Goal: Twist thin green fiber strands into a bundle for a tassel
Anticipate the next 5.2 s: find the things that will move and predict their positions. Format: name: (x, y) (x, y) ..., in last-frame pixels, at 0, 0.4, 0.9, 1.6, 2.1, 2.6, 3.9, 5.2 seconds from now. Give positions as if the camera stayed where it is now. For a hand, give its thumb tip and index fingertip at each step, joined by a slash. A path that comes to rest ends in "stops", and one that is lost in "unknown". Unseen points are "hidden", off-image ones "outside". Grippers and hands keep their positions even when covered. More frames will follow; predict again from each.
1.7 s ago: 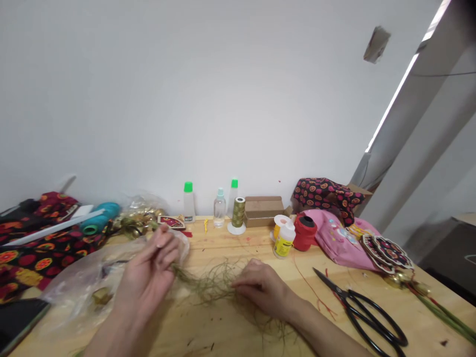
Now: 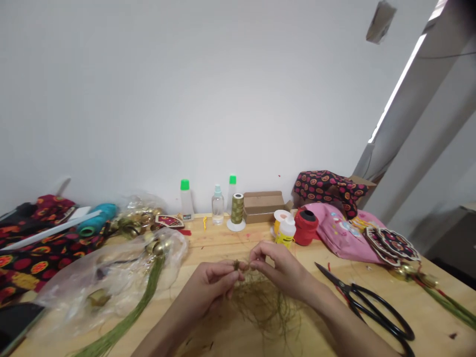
bundle of thin green fiber strands: (238, 274) (227, 274) (226, 272) (237, 273) (235, 276) (231, 275) (195, 274) (231, 271)
left hand: (242, 274)/(245, 289) (229, 263)/(234, 276) (227, 260)/(234, 270) (236, 270)/(240, 279) (238, 272)/(250, 276) (236, 267)/(247, 262) (188, 237)/(189, 234) (235, 262)/(243, 258)
right hand: (252, 263)/(253, 268) (270, 276)/(265, 276) (244, 277)/(238, 284) (257, 253)/(252, 259) (241, 275)/(243, 292) (241, 275)/(241, 290) (262, 283)/(263, 288) (243, 268)/(241, 280)

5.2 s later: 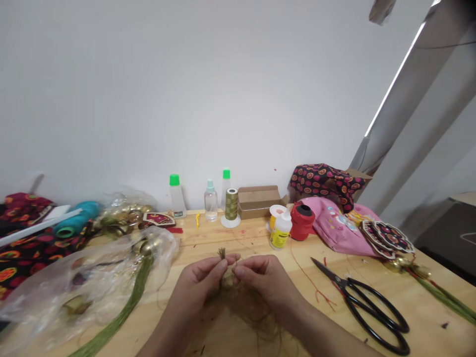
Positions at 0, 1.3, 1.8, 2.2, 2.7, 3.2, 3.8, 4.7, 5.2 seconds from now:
bundle of thin green fiber strands: (222, 272) (225, 278) (225, 279) (226, 280) (226, 280) (228, 279) (233, 280) (190, 291) (195, 299)
left hand: (227, 262)/(236, 257) (233, 269)/(238, 280) (234, 267)/(232, 286) (235, 271)/(233, 288) (237, 271)/(237, 284) (238, 271)/(239, 287) (240, 275)/(241, 292) (160, 241)/(157, 234) (193, 250)/(194, 252)
right hand: (235, 269)/(233, 282) (233, 277)/(237, 271) (232, 275)/(231, 268) (234, 274)/(231, 275) (235, 270)/(235, 267) (237, 268)/(235, 271) (245, 254)/(241, 255) (280, 307)/(273, 309) (253, 268)/(247, 268)

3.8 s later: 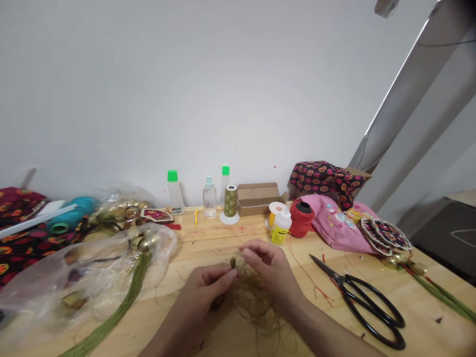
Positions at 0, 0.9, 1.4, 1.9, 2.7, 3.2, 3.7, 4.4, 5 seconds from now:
bundle of thin green fiber strands: (232, 277) (188, 288) (194, 296) (236, 280) (230, 278) (227, 274) (221, 275) (211, 275) (220, 272)
left hand: (239, 272)/(240, 289) (157, 237)/(155, 230) (191, 246)/(193, 248) (233, 298)/(240, 314) (226, 280)/(231, 285) (227, 259)/(234, 268) (222, 256)/(228, 264) (216, 255)/(220, 254) (227, 267)/(233, 275)
right hand: (245, 251)/(240, 251) (279, 304)/(272, 306) (253, 265)/(246, 264) (273, 271)/(268, 276) (264, 263)/(262, 266) (256, 260)/(258, 265) (286, 281)/(282, 276) (272, 353)/(268, 342) (234, 275)/(233, 278)

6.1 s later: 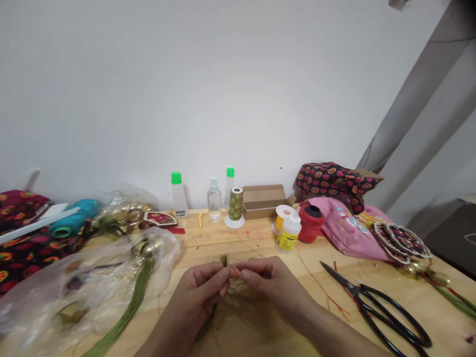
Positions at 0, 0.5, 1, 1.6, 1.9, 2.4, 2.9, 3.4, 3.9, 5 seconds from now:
bundle of thin green fiber strands: (222, 280) (226, 279) (230, 273) (229, 274) (231, 275) (225, 274) (193, 307) (187, 303) (209, 291) (193, 298)
left hand: (231, 272)/(235, 277) (231, 273)/(238, 272) (243, 272)/(247, 267) (239, 274)/(239, 293) (245, 279)/(239, 303) (244, 280)/(236, 306) (183, 252)/(175, 256) (182, 250)/(179, 249) (213, 262)/(214, 265) (183, 250)/(186, 239)
right hand: (240, 274)/(230, 270) (254, 252)/(249, 255) (237, 275)/(233, 267) (239, 269)/(236, 266) (241, 268)/(239, 268) (238, 274)/(235, 297) (256, 256)/(253, 261) (285, 293)/(283, 291) (264, 269)/(263, 274) (274, 273)/(263, 267)

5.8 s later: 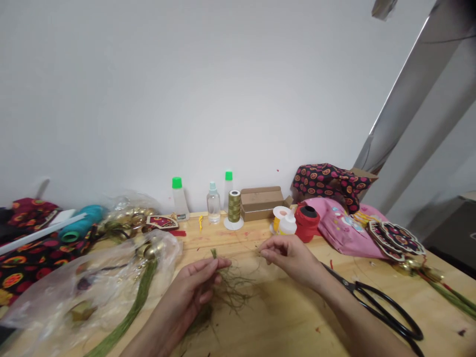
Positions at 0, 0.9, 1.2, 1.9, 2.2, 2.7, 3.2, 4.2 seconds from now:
bundle of thin green fiber strands: (216, 286) (217, 285) (226, 280) (220, 284) (224, 275) (226, 274) (226, 278) (233, 276)
left hand: (223, 263)/(227, 262) (223, 266)/(228, 271) (232, 276)/(238, 286) (227, 264)/(231, 270) (229, 268)/(236, 267) (233, 270)/(240, 272) (232, 269)/(239, 273) (239, 282)/(247, 291)
right hand: (262, 251)/(259, 255) (253, 254)/(252, 258) (244, 262)/(235, 272) (295, 222)/(291, 228) (236, 275)/(240, 287) (233, 281)/(239, 293) (243, 264)/(240, 261) (243, 268)/(242, 274)

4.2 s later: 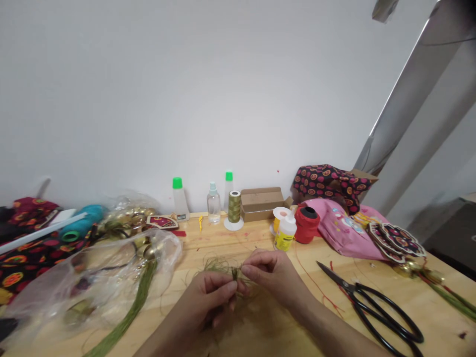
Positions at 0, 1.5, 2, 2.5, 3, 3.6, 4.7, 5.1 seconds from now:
bundle of thin green fiber strands: (233, 277) (231, 274) (230, 275) (221, 277) (195, 290) (197, 290) (232, 273) (224, 279)
left hand: (239, 283)/(247, 292) (242, 273)/(242, 286) (239, 273)/(241, 288) (207, 254)/(210, 250) (152, 241)/(158, 233) (187, 249)/(190, 246) (239, 276)/(242, 286) (230, 269)/(236, 276)
right hand: (243, 269)/(241, 274) (241, 266)/(238, 270) (243, 258)/(236, 261) (228, 285)/(228, 297) (249, 263)/(253, 273) (240, 265)/(242, 270) (242, 272)/(242, 277) (249, 255)/(249, 262)

